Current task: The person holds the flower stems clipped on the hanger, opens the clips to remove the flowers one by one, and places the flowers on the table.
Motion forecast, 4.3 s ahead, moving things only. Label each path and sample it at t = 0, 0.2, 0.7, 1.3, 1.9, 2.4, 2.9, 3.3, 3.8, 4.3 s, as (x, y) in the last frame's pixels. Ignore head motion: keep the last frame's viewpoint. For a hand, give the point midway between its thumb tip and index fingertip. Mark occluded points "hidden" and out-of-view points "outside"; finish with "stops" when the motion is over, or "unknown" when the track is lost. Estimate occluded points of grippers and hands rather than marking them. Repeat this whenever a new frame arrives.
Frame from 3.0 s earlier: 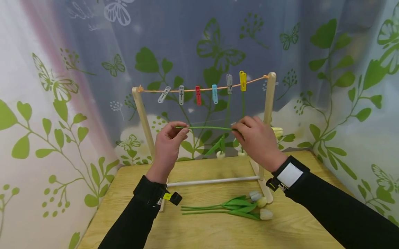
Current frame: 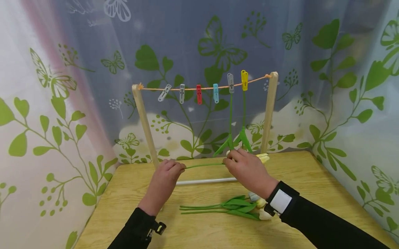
yellow tulip: (221, 164) (221, 166) (222, 171) (223, 180) (223, 185) (221, 189) (222, 193) (223, 196) (222, 199) (222, 201)
left hand: (186, 169) (186, 170) (188, 174) (190, 180) (191, 187) (190, 190) (191, 194) (192, 197) (192, 200) (192, 202)
right hand: (226, 162) (225, 164) (226, 170) (227, 177) (227, 184) (226, 188) (227, 190) (227, 193) (228, 195) (228, 197)

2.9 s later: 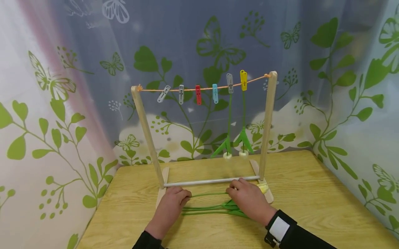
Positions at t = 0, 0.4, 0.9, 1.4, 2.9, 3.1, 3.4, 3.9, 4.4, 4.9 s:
yellow tulip: (223, 193) (223, 197) (223, 199) (223, 201) stops
left hand: (191, 194) (192, 198) (193, 201) (193, 203) (191, 205) (191, 205) (193, 202) (193, 200) (194, 197) (200, 190)
right hand: (228, 191) (228, 193) (229, 196) (228, 197) (227, 199) (227, 200) (226, 200) (226, 196) (229, 188) (230, 176)

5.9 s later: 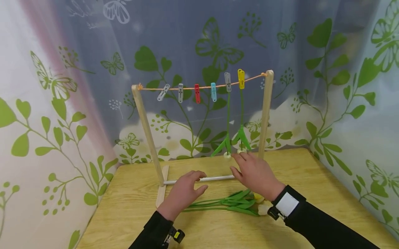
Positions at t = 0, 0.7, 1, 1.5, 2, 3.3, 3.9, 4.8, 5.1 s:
left hand: (207, 179) (211, 173) (213, 166) (220, 157) (219, 149) (224, 130) (226, 123) (226, 106) (228, 104)
right hand: (230, 160) (230, 149) (230, 143) (229, 131) (228, 122) (226, 97) (224, 82) (223, 73) (221, 74)

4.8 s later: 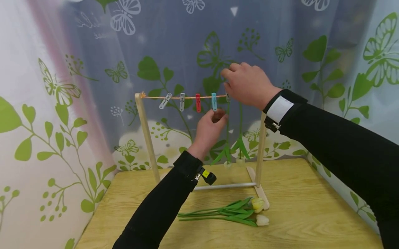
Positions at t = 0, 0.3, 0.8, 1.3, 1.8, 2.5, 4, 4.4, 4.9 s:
white tulip: (228, 134) (228, 134) (227, 135) (228, 135) (227, 136) (229, 138) (228, 141) (228, 141) (229, 144)
left hand: (225, 114) (228, 113) (230, 112) (230, 111) (229, 113) (231, 115) (229, 120) stops
right hand: (223, 83) (221, 84) (222, 87) (223, 90) (224, 94) (225, 97) stops

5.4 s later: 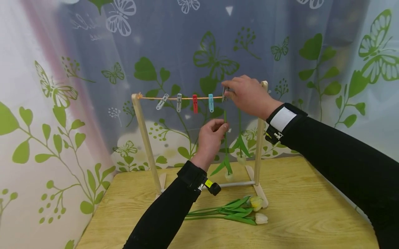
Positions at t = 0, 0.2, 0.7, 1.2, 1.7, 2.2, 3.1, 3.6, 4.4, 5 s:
white tulip: (226, 145) (226, 145) (225, 146) (223, 149) (224, 148) (223, 152) (222, 159) (221, 160) (221, 166) (221, 171)
left hand: (226, 123) (227, 124) (225, 124) (223, 127) (222, 127) (216, 129) (198, 142) (192, 147) (187, 160) (187, 171)
right hand: (223, 93) (222, 90) (228, 100) (228, 147) (224, 158) (224, 161) (226, 163) (226, 162) (225, 166) (225, 171)

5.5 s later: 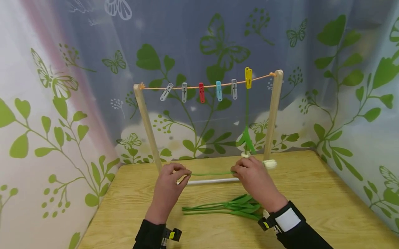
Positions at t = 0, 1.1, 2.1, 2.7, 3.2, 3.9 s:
white tulip: (228, 173) (228, 182) (228, 189) (227, 197) (226, 200) (226, 203)
left hand: (191, 173) (193, 183) (195, 191) (194, 197) (195, 201) (195, 204)
right hand: (231, 171) (232, 179) (231, 187) (230, 193) (231, 196) (231, 197)

